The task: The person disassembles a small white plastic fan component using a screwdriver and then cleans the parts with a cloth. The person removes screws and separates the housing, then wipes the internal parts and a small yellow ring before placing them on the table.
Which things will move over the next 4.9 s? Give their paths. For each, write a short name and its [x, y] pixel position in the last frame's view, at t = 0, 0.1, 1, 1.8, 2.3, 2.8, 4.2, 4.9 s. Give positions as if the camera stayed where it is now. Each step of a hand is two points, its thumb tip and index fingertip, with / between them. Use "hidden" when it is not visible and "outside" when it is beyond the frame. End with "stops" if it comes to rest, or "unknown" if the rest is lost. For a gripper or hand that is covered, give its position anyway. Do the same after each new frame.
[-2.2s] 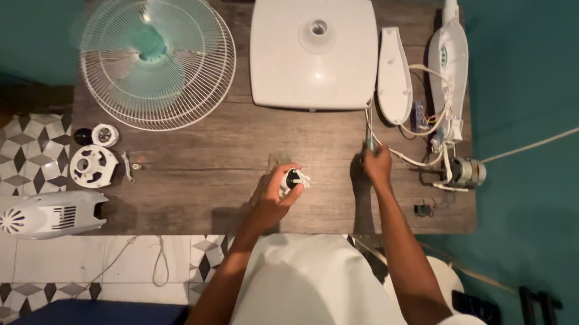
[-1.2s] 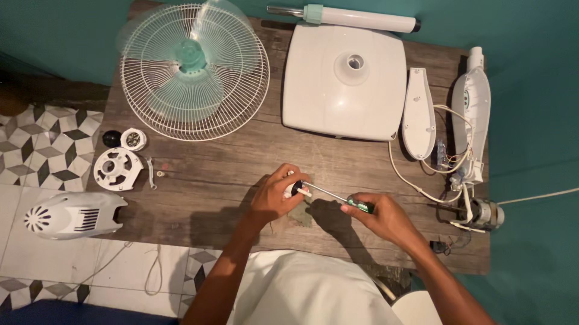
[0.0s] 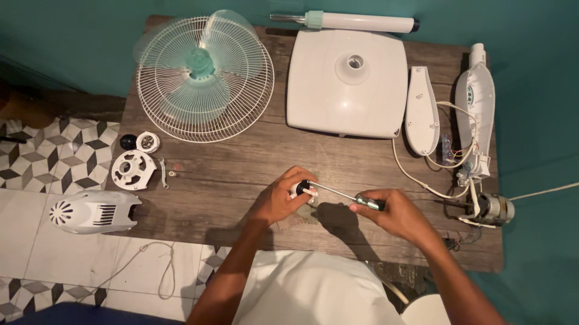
green-handled screwdriver: [351, 198] [354, 198] [356, 217] [347, 218] [312, 204] [290, 202] [295, 212] [303, 199]
small white plastic gearbox housing: [298, 190] [299, 191] [299, 207] [284, 213] [249, 197] [225, 192] [239, 194] [248, 193]
black gearbox cover: [303, 187] [305, 188] [306, 205] [291, 210] [256, 195] [231, 189] [246, 194] [253, 192]
thin white plastic shaft: [309, 192] [312, 194] [312, 212] [298, 216] [262, 200] [236, 196] [249, 199] [258, 196]
left hand: [313, 195]/[316, 182] [311, 197]/[315, 183] [307, 212]/[310, 196] [296, 219]/[301, 203] [260, 201]/[266, 190] [234, 199]/[244, 185] [243, 200]/[248, 189] [253, 197]/[257, 187]
right hand: [352, 210]/[359, 207] [356, 211]/[365, 203] [363, 226]/[355, 216] [350, 223]/[343, 219] [309, 209]/[303, 205] [288, 202]/[284, 206] [274, 203]/[278, 205] [280, 194]/[282, 199]

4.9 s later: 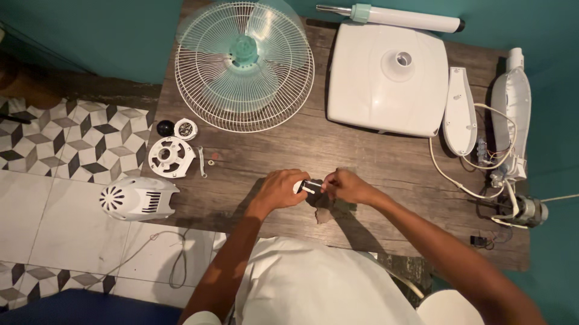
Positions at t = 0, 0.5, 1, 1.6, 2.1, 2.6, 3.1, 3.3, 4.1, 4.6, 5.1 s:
green-handled screwdriver: [347, 193] [340, 179] [341, 180] [335, 170] [337, 167] [347, 169] [346, 180] [346, 180] [344, 190] [345, 192] [339, 189]
small white plastic gearbox housing: [298, 187] [295, 179] [300, 175] [298, 174] [296, 172] [289, 173] [296, 171] [296, 171] [297, 171] [296, 162] [297, 168]
black gearbox cover: [303, 186] [300, 179] [304, 175] [302, 173] [298, 172] [294, 170] [304, 169] [303, 168] [303, 171] [302, 163] [303, 168]
thin white plastic shaft: [308, 190] [304, 182] [308, 178] [308, 177] [303, 174] [299, 167] [310, 166] stops
left hand: [303, 191]/[306, 181] [302, 185]/[302, 175] [305, 180]/[305, 168] [306, 180]/[300, 161] [304, 178]/[297, 164] [302, 179]/[293, 162] [310, 181]/[309, 159] [310, 181]/[311, 158] [305, 184]/[310, 164] [307, 176]/[314, 157] [306, 182]/[307, 164]
right hand: [324, 189]/[325, 193] [319, 181]/[320, 178] [319, 178]/[319, 174] [307, 171]/[309, 171] [311, 171]/[312, 166] [325, 165]/[324, 155] [324, 180]/[324, 178] [326, 179]/[325, 178] [327, 185]/[327, 194] [326, 183]/[316, 185] [324, 188]/[323, 191]

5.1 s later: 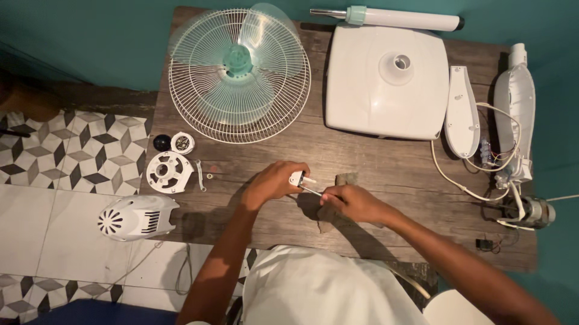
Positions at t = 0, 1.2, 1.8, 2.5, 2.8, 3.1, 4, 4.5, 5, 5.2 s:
green-handled screwdriver: [339, 200] [342, 194] [347, 192] [354, 172] [347, 164] stops
small white plastic gearbox housing: [295, 179] [298, 181] [297, 183] [295, 181] [296, 180] [296, 180] [293, 191] [289, 190] [290, 185] [290, 184]
left hand: [304, 193]/[305, 175] [301, 191]/[306, 177] [304, 193]/[306, 181] [302, 189]/[302, 177] [304, 188]/[304, 176] [306, 187]/[305, 174] [302, 196]/[304, 185] [298, 194]/[301, 185] [305, 190]/[305, 173] [305, 190]/[303, 172]
right hand: [323, 199]/[322, 201] [318, 193]/[321, 194] [317, 192]/[320, 191] [333, 178]/[330, 176] [323, 178]/[318, 168] [306, 186]/[306, 180] [306, 194]/[306, 189] [318, 183]/[320, 178] [304, 181]/[304, 183] [307, 182]/[306, 184]

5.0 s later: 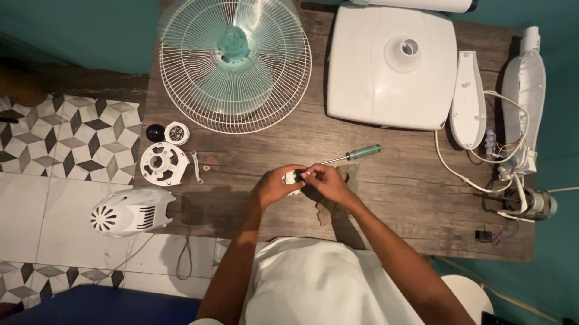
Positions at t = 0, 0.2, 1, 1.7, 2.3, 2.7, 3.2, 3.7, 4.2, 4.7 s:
small white plastic gearbox housing: [290, 180] [290, 179] [288, 178] [268, 172] [270, 175] [275, 192] [279, 183] [247, 169] [288, 166] [305, 179]
black gearbox cover: [299, 175] [300, 174] [310, 171] [317, 169] [317, 168] [316, 174] [321, 171] [346, 164] [343, 165] [330, 168]
thin white plastic shaft: [304, 174] [305, 173] [311, 171] [316, 169] [317, 168] [316, 174] [321, 171] [346, 165] [342, 165] [329, 167]
small yellow ring gear: hidden hidden [300, 173] [306, 169] [305, 168] [305, 175] [309, 172] [334, 162] [331, 163] [318, 167]
left hand: [305, 185]/[305, 167] [305, 185]/[303, 166] [298, 183]/[301, 169] [270, 162]/[278, 157] [258, 155]/[280, 161] [279, 178]/[288, 182] [278, 164]/[291, 171] [235, 163]/[242, 153] [295, 170]/[292, 156] [318, 179]/[313, 154]
right hand: [305, 175]/[304, 176] [307, 176]/[306, 177] [319, 171]/[319, 174] [329, 168]/[325, 173] [328, 171]/[325, 168] [328, 175]/[324, 172] [332, 175]/[328, 172] [357, 168]/[353, 167] [354, 171]/[351, 168] [341, 171]/[338, 169]

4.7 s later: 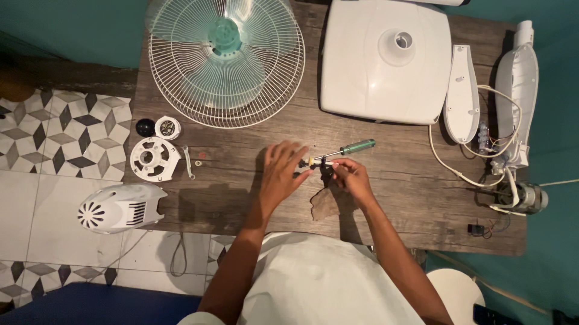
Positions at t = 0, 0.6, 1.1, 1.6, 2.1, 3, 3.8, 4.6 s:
small white plastic gearbox housing: [298, 173] [301, 178] [301, 178] [301, 178] [301, 178] [298, 172] [308, 185] [302, 187]
black gearbox cover: [324, 163] [325, 164] [326, 163] [320, 161] [323, 155] [300, 133] stops
thin white plastic shaft: [323, 162] [320, 164] [321, 162] [319, 161] [321, 150] [293, 127] [284, 134] [284, 134]
small yellow ring gear: [311, 162] [297, 160] [292, 154] hidden hidden [286, 152] stops
left hand: [311, 174]/[306, 148] [302, 164]/[302, 154] [294, 157]/[296, 144] [326, 172]/[330, 152] [326, 173]/[330, 132] [294, 131]/[289, 124] [312, 179]/[314, 173] [296, 168]/[306, 179]
right hand: [335, 166]/[331, 164] [337, 166]/[334, 166] [338, 165]/[335, 166] [333, 165]/[330, 164] [331, 146]/[322, 147] [300, 180]/[312, 165] [327, 177]/[321, 185] [313, 181]/[318, 189]

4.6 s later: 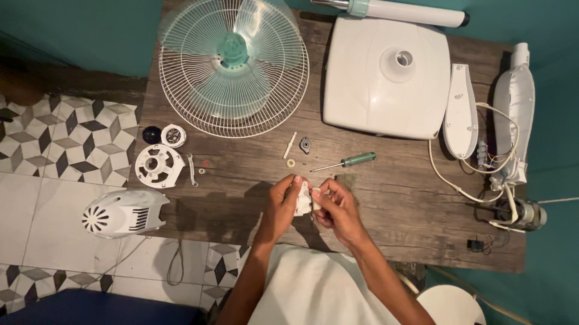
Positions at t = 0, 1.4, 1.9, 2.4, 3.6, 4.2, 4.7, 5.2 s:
small white plastic gearbox housing: [306, 199] [303, 190] [305, 178] [303, 176] [302, 184] [309, 186] [312, 184] [315, 195]
left hand: [299, 179]/[308, 190] [317, 188]/[306, 171] [308, 175]/[298, 158] [290, 165]/[302, 160] [289, 171]/[310, 168] [298, 172]/[318, 173] [294, 172]/[318, 167] [319, 205]/[313, 188]
right hand: [316, 192]/[320, 200] [316, 189]/[325, 175] [324, 167]/[320, 179] [362, 156]/[338, 166] [294, 198]/[312, 175] [301, 203]/[318, 181] [309, 196]/[317, 179] [320, 208]/[320, 186]

